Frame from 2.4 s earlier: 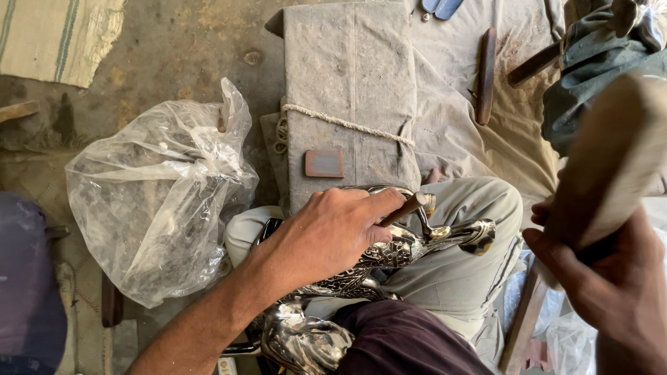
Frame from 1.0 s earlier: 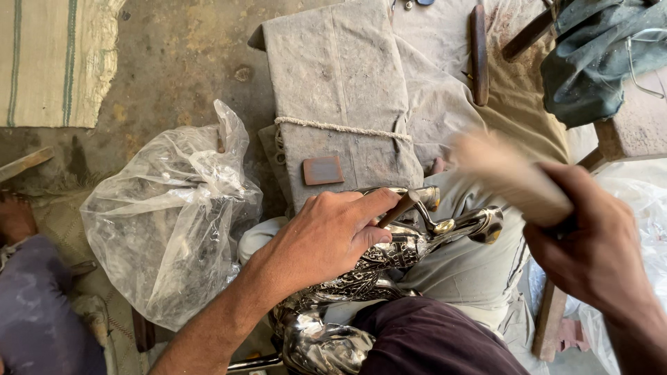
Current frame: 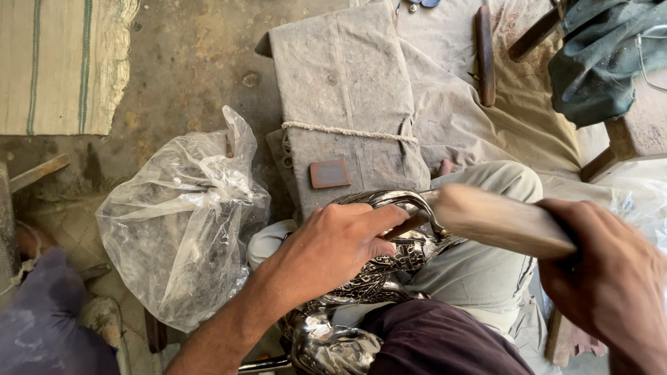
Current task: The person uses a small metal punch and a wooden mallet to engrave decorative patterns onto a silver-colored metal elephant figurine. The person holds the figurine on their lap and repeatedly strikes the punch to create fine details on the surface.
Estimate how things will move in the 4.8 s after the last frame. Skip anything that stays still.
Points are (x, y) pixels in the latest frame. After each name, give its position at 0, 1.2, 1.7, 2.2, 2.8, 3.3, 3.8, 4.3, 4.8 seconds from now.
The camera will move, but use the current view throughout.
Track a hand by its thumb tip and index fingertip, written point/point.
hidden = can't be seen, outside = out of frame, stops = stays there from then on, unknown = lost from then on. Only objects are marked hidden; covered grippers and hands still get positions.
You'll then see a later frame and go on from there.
wooden mallet: (532, 231) (386, 171) (341, 174) (320, 178) (376, 166) (365, 153) (416, 134) (405, 138) (396, 92)
small metal punch: (404, 226) (302, 252) (306, 249) (311, 240) (307, 248) (300, 247) (312, 230) (315, 233) (314, 225)
silver elephant figurine: (360, 279) (322, 291) (332, 286) (335, 278) (324, 285) (324, 287) (321, 284) stops
left hand: (400, 253)/(407, 215) (318, 248)/(310, 245) (317, 248)/(311, 248) (325, 238)/(322, 240) (317, 246)/(313, 232) (308, 239)/(307, 240) (324, 238)/(322, 227) (322, 237)/(322, 223) (323, 238)/(324, 220)
right hand: (541, 250)/(543, 203) (423, 159)/(363, 124) (343, 167)/(295, 163) (324, 157)/(299, 157) (378, 165)/(359, 151) (365, 165)/(319, 142) (448, 128)/(389, 84) (435, 124)/(388, 97) (426, 126)/(398, 70)

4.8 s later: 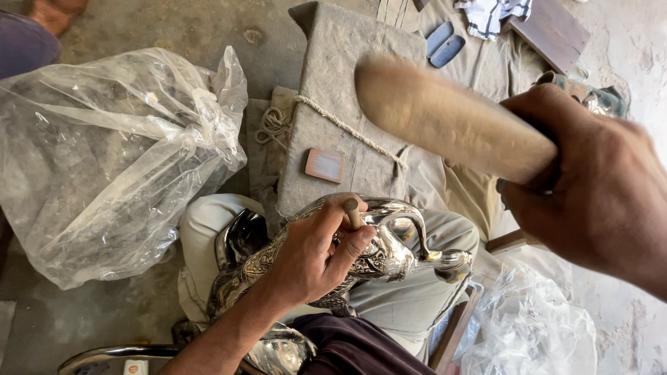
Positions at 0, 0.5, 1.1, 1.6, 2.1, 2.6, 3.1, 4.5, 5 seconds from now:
wooden mallet: (495, 138) (494, 172) (508, 82) (591, 212) (555, 218) (566, 141) (426, 138) (519, 107) (466, 108)
small metal punch: (355, 219) (355, 219) (349, 213) (296, 201) (329, 195) (336, 195) (345, 197) (382, 178) (374, 179)
left hand: (368, 233)/(363, 218) (366, 233)/(364, 216) (362, 227)/(354, 221) (318, 209)/(307, 195) (351, 205)/(337, 192) (358, 207)/(338, 207) (364, 211)/(351, 201) (391, 205)/(377, 183) (382, 209)/(367, 193)
right hand: (509, 173)/(506, 123) (507, 177)/(496, 131) (482, 173)/(512, 87) (531, 252)/(533, 254) (513, 250)/(522, 241) (518, 208)/(545, 176) (462, 139)/(445, 108) (499, 179)/(510, 138) (474, 165)/(474, 126)

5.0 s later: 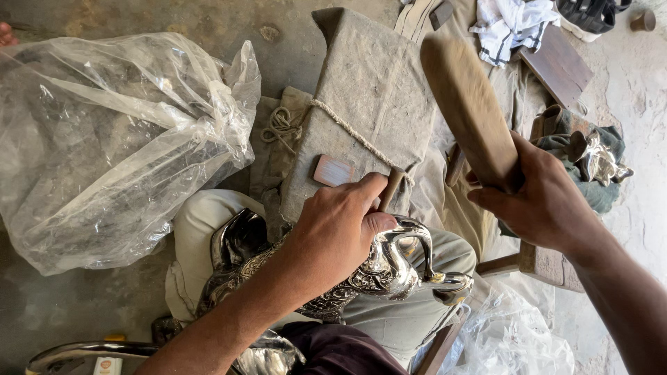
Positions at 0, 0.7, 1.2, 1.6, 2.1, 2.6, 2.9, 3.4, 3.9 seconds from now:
wooden mallet: (482, 130) (439, 120) (523, 179) (553, 192) (531, 220) (528, 175) (527, 159) (524, 165) (519, 153)
small metal punch: (388, 194) (354, 204) (372, 193) (393, 184) (392, 185) (398, 185) stops
silver elephant figurine: (344, 285) (345, 279) (350, 280) (355, 277) (368, 273) stops
left hand: (393, 225)/(379, 207) (373, 224)/(356, 218) (392, 211)/(378, 186) (405, 205)/(392, 188) (407, 204)/(388, 196) (410, 205)/(392, 192) stops
right hand: (484, 188)/(487, 149) (476, 144)/(464, 125) (534, 220)/(541, 154) (550, 234)/(572, 180) (534, 228)/(516, 200) (551, 182)/(537, 145) (548, 181)/(543, 144) (547, 185)/(540, 149) (545, 186)/(542, 159)

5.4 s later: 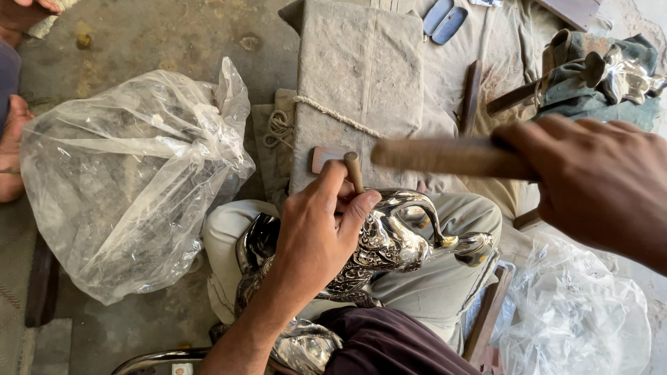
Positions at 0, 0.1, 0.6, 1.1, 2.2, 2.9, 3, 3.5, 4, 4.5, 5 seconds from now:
wooden mallet: (511, 159) (499, 167) (473, 85) (489, 120) (474, 124) (486, 123) (508, 135) (498, 244) (504, 247) (568, 205) (526, 81)
small metal punch: (356, 177) (355, 179) (356, 174) (357, 175) (365, 178) (361, 175) (354, 178) (227, 310) (329, 253) (400, 190) (396, 186)
silver elephant figurine: (351, 266) (350, 267) (348, 266) (347, 265) (349, 265) (345, 261) (343, 260) (334, 264) (334, 264) (348, 268) (348, 264)
left hand: (375, 194)/(357, 188) (375, 195)/(356, 187) (376, 193)/(357, 189) (377, 193)/(358, 187) (382, 196)/(361, 190) (379, 192)/(359, 185) (368, 190)/(355, 182) (239, 308)/(230, 295) (356, 273)/(336, 245) (419, 215)/(395, 200) (417, 203)/(394, 194)
right hand: (522, 165)/(515, 139) (520, 179)/(507, 154) (508, 119)/(494, 91) (504, 118)/(481, 106) (489, 129)/(471, 110) (495, 120)/(486, 112) (508, 139)/(487, 119) (479, 252)/(476, 256) (480, 254)/(476, 258) (522, 237)/(542, 222) (531, 136)/(538, 84)

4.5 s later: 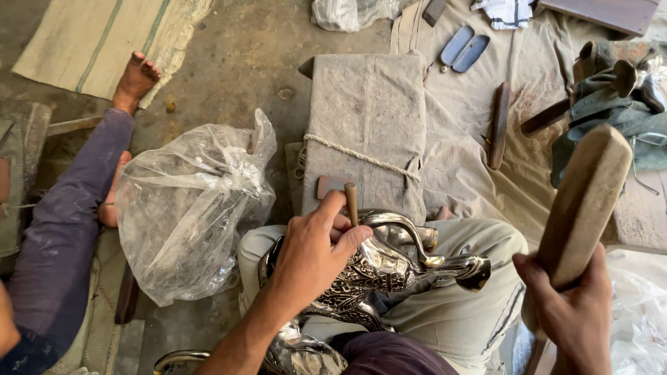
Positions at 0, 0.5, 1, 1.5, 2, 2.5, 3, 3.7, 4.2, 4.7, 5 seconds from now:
wooden mallet: (576, 224) (450, 100) (439, 135) (458, 152) (464, 164) (481, 181) (455, 126) (487, 200) (482, 142) (476, 182) (481, 161)
small metal punch: (353, 207) (349, 204) (346, 199) (350, 199) (352, 203) (364, 209) (348, 199) (370, 196) stops
left hand: (370, 230)/(351, 217) (367, 218)/(349, 211) (364, 214)/(345, 206) (367, 216)/(348, 207) (365, 219)/(349, 214) (370, 219)/(357, 212) (364, 220)/(347, 210) (376, 222)/(363, 205) stops
right hand: (519, 259)/(550, 244) (465, 152)/(464, 102) (475, 151)/(453, 135) (472, 157)/(457, 138) (475, 165)/(466, 140) (498, 185)/(483, 162) (478, 171)/(471, 138) (501, 200)/(485, 175) (495, 196)/(486, 145) (494, 200)/(485, 163) (489, 202)/(487, 161)

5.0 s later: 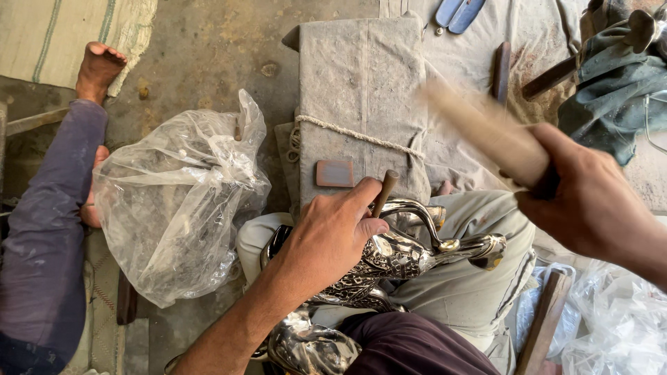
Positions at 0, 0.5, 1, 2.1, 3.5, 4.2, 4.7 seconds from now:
wooden mallet: (500, 144) (507, 171) (499, 184) (496, 218) (553, 192) (581, 201) (582, 213)
small metal punch: (382, 196) (384, 197) (386, 196) (394, 212) (401, 217) (406, 222) (408, 224)
left hand: (390, 225)/(373, 206) (388, 226)/(376, 207) (389, 225)/(380, 199) (394, 244)/(389, 216) (394, 240)/(397, 220) (376, 227)/(404, 218) (387, 237)/(406, 217)
right hand: (509, 188)/(507, 143) (532, 193)/(522, 153) (529, 212)/(508, 168) (538, 248)/(512, 205) (527, 248)/(538, 202) (526, 253)/(548, 216) (532, 265)/(555, 224)

